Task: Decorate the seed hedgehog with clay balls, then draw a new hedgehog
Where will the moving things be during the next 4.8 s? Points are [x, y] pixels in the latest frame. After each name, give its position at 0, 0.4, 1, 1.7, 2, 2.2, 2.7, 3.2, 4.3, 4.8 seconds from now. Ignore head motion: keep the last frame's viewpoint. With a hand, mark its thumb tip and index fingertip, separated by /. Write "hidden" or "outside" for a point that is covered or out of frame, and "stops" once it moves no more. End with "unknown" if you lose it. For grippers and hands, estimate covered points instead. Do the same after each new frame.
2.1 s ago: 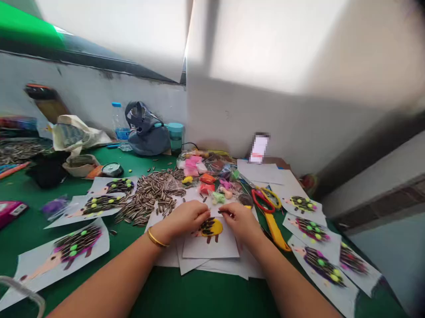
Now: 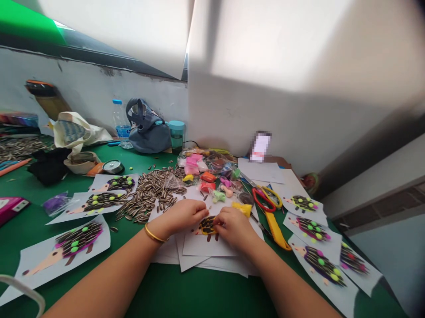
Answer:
striped sunflower seed shell: hidden hidden hidden [201, 200] [199, 201] [198, 201] [215, 207] [222, 207] [214, 222] [212, 225]
left hand: [208, 212]/[201, 220] [208, 209]/[204, 216] [217, 210]/[214, 219] [200, 201]/[195, 206] [195, 198]/[192, 203] [201, 198]/[198, 205] [214, 209]/[213, 213] [200, 212]/[201, 210] stops
right hand: [218, 225]/[214, 226] [217, 224]/[217, 222] [218, 213]/[216, 214] [220, 209]/[215, 209] [220, 210]/[215, 209] [220, 209]/[215, 207] [221, 209]/[216, 210] [226, 208]/[219, 207] [218, 224]/[215, 225] [217, 225]/[215, 227]

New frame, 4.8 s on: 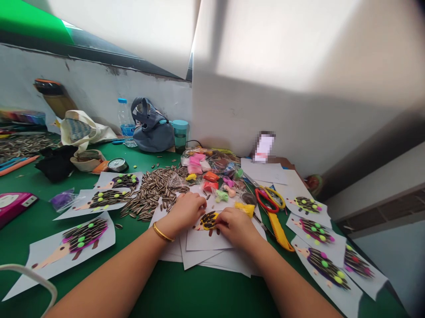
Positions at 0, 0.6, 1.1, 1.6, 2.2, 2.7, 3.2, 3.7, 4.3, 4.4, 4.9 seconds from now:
left hand: [202, 209]/[204, 210] [202, 210]/[204, 210] [202, 210]/[204, 210] [184, 189]/[186, 190] [191, 189]/[195, 188] [213, 204]/[217, 196] [201, 205]/[210, 201] [216, 204]/[212, 213] [209, 206]/[210, 211] [209, 206]/[208, 210] [211, 204]/[210, 212]
right hand: [220, 224]/[217, 226] [220, 224]/[217, 225] [219, 224]/[217, 226] [223, 214]/[221, 218] [223, 213]/[218, 214] [221, 208]/[216, 206] [226, 208]/[221, 208] [221, 207]/[215, 207] [217, 208]/[211, 205] [216, 207]/[211, 206] [217, 205]/[212, 202]

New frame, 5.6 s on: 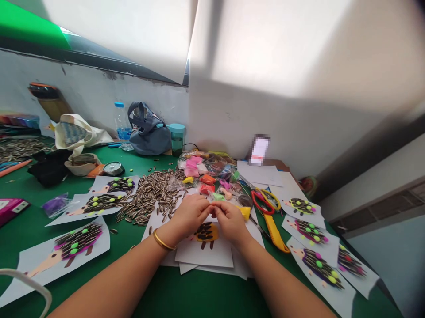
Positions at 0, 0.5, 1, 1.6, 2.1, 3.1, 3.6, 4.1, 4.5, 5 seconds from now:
left hand: [213, 207]/[207, 214] [211, 207]/[206, 212] [209, 208]/[208, 211] [206, 206]/[205, 211] [205, 205]/[205, 211] [205, 205]/[204, 210] [205, 205]/[205, 210] [208, 205]/[210, 209] [208, 206]/[208, 211] [206, 213]/[208, 215]
right hand: [214, 207]/[208, 209] [214, 209]/[209, 208] [214, 209]/[212, 211] [263, 173]/[260, 165] [267, 150]/[268, 139] [265, 165]/[261, 160] [266, 162]/[264, 154] [215, 204]/[208, 199] [221, 205]/[216, 203] [220, 217]/[215, 210]

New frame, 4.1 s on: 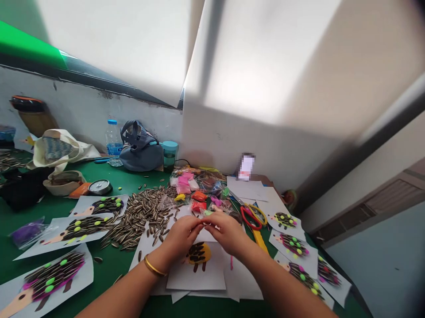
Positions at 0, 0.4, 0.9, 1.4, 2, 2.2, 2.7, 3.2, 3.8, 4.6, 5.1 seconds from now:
striped sunflower seed shell: [204, 223] [211, 222] [209, 230] [209, 245] [208, 245] [208, 245] [207, 247] [208, 245] hidden hidden hidden
left hand: [202, 225]/[204, 228] [202, 225]/[201, 230] [199, 233]/[201, 234] [200, 233]/[200, 236] [198, 233]/[199, 236] [198, 233]/[198, 236] [199, 233]/[198, 236] [199, 234]/[199, 236] [199, 233]/[198, 236] [193, 224]/[198, 221] [192, 222]/[195, 223]
right hand: [208, 223]/[202, 219] [214, 224]/[209, 222] [213, 237]/[208, 229] [216, 246]/[209, 246] [214, 246]/[209, 247] [212, 245]/[207, 247] [211, 245]/[206, 248] [213, 246]/[209, 244] [211, 244]/[207, 248] [212, 235]/[208, 237] [214, 234]/[209, 236]

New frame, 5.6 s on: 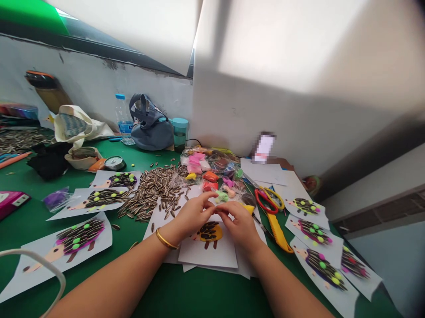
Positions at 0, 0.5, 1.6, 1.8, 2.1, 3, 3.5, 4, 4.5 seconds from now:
striped sunflower seed shell: [216, 207] [225, 212] [216, 227] [216, 228] [216, 227] hidden hidden hidden hidden
left hand: [214, 207]/[218, 195] [196, 197]/[196, 196] [197, 217]/[197, 217] [197, 217]/[197, 216] [197, 218]/[197, 216] [185, 191]/[185, 193] [188, 197]/[188, 198] [213, 209]/[216, 206] [213, 205]/[215, 206]
right hand: [221, 211]/[216, 209] [228, 210]/[225, 209] [222, 227]/[217, 228] [222, 227]/[217, 228] [220, 227]/[215, 228] [225, 215]/[221, 216] [227, 213]/[221, 212] [221, 215]/[216, 209] [217, 213]/[213, 204]

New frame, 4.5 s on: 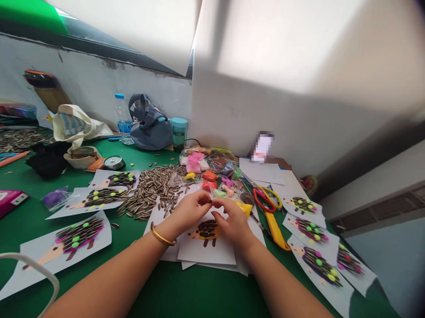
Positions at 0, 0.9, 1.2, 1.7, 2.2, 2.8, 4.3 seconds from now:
left hand: [212, 204]/[213, 205] [206, 207]/[207, 212] [206, 206]/[206, 212] [206, 207]/[204, 211] [206, 204]/[206, 210] [208, 202]/[205, 209] [210, 202]/[212, 203]

